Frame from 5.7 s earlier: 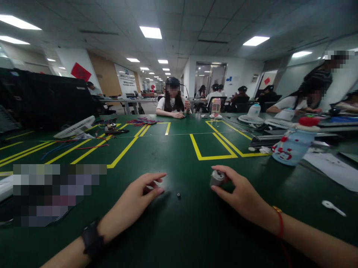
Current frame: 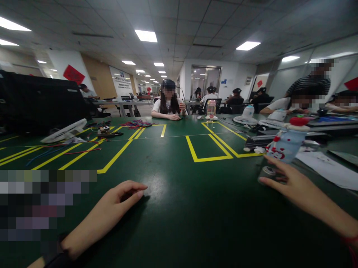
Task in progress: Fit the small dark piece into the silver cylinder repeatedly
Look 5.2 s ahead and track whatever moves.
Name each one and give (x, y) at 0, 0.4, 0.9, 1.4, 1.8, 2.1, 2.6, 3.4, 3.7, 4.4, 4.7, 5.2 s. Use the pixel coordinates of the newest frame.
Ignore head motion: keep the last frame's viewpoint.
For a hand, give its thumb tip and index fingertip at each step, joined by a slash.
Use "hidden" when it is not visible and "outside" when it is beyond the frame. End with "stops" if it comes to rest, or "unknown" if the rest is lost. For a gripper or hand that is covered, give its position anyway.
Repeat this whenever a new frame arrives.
silver metal cylinder: (267, 175) (201, 184) (181, 192) (180, 192) (186, 190) (265, 175) (269, 177) (269, 177) (269, 177) (269, 177) (202, 185) (181, 192)
left hand: (145, 193)/(148, 189) (146, 193)/(150, 190) (176, 187)/(181, 183) (171, 180)/(176, 182) (169, 201)/(175, 194) (138, 186)/(144, 179) (140, 189)/(144, 187) (141, 189)/(147, 188) (142, 190)/(148, 188) (142, 190)/(147, 190) (145, 190)/(149, 192) (179, 187)/(182, 185)
right hand: (264, 174)/(264, 160) (203, 191)/(198, 171) (177, 206)/(180, 170) (178, 206)/(179, 174) (186, 199)/(187, 172) (257, 177)/(259, 166) (175, 202)/(174, 199) (235, 166)/(234, 166) (268, 163)/(268, 166) (271, 172)/(267, 165) (209, 185)/(202, 169) (181, 206)/(182, 180)

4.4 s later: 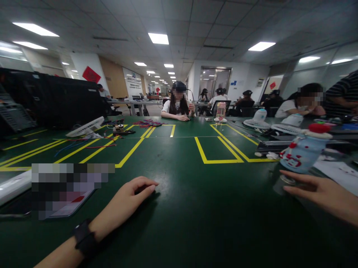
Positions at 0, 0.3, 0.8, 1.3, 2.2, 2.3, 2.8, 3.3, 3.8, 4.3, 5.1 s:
silver metal cylinder: (284, 184) (214, 186) (194, 191) (194, 193) (284, 184) (284, 184) (284, 184) (284, 184) (193, 193) (195, 192) (276, 186)
left hand: (157, 186)/(160, 187) (159, 187)/(162, 189) (192, 186)/(195, 185) (184, 199)/(187, 196) (151, 181)/(153, 180) (150, 182)/(153, 181) (151, 181)/(154, 181) (151, 182)/(154, 182) (156, 186)/(158, 187) (191, 182)/(194, 185) (153, 185)/(156, 178)
right hand: (286, 179)/(281, 172) (221, 187)/(214, 170) (192, 205)/(194, 179) (194, 205)/(190, 182) (205, 203)/(199, 190) (187, 205)/(183, 199) (286, 175)/(287, 176) unknown

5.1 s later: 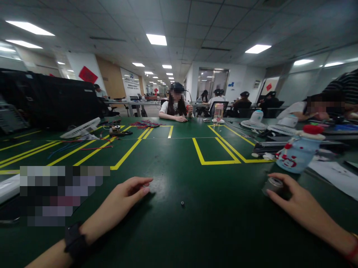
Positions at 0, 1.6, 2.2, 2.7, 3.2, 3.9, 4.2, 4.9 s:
silver metal cylinder: (272, 187) (273, 188) (190, 193) (192, 192) (213, 186) (273, 186) (271, 184) (271, 184)
left hand: (149, 188)/(153, 181) (153, 190)/(157, 187) (157, 191)/(159, 184) (185, 182)/(187, 183) (174, 193)/(178, 185) (146, 194)/(152, 192) (147, 196)/(153, 194) (149, 197)/(154, 194)
right hand: (267, 191)/(270, 175) (281, 183)/(275, 173) (194, 197)/(185, 182) (192, 203)/(191, 180) (215, 195)/(212, 175) (268, 189)/(270, 174) (223, 201)/(215, 190) (282, 177)/(279, 175)

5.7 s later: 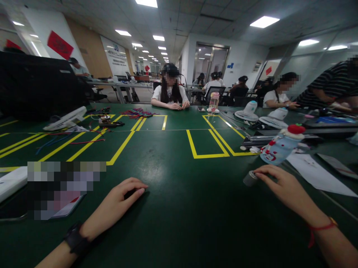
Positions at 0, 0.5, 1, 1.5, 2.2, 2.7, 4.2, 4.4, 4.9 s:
silver metal cylinder: (250, 179) (250, 179) (181, 187) (181, 188) (254, 182) (258, 181) (227, 181) (181, 190) (180, 188)
left hand: (145, 190)/(150, 188) (145, 190)/(150, 188) (146, 190)/(152, 187) (174, 181)/(177, 180) (140, 190)/(144, 183) (138, 189)/(142, 186) (139, 191)/(145, 187) (141, 189)/(146, 187) (176, 180)/(179, 182)
right hand: (258, 175)/(255, 172) (258, 177)/(252, 169) (188, 194)/(182, 178) (182, 198)/(181, 180) (249, 186)/(252, 172) (177, 195)/(176, 191) (233, 186)/(230, 174) (187, 194)/(181, 183) (182, 199)/(181, 180)

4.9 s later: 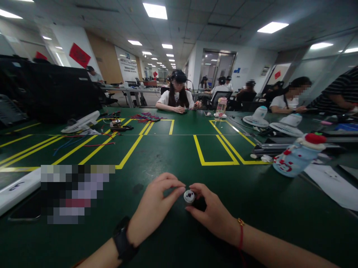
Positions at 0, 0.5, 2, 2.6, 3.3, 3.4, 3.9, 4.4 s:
silver metal cylinder: (189, 198) (241, 190) (271, 196) (225, 196) (194, 200) (194, 199) (273, 197) (279, 201)
left hand: (185, 189)/(188, 191) (168, 196)/(173, 188) (154, 197)/(160, 194) (156, 197)/(160, 195) (181, 195)/(185, 195) (179, 201)/(182, 200) (159, 200)/(164, 191) (153, 197)/(158, 191)
right hand: (191, 209)/(190, 189) (242, 196)/(244, 181) (282, 193)/(282, 189) (234, 203)/(227, 189) (197, 211)/(193, 190) (196, 213)/(192, 191) (268, 201)/(269, 186) (184, 214)/(181, 203)

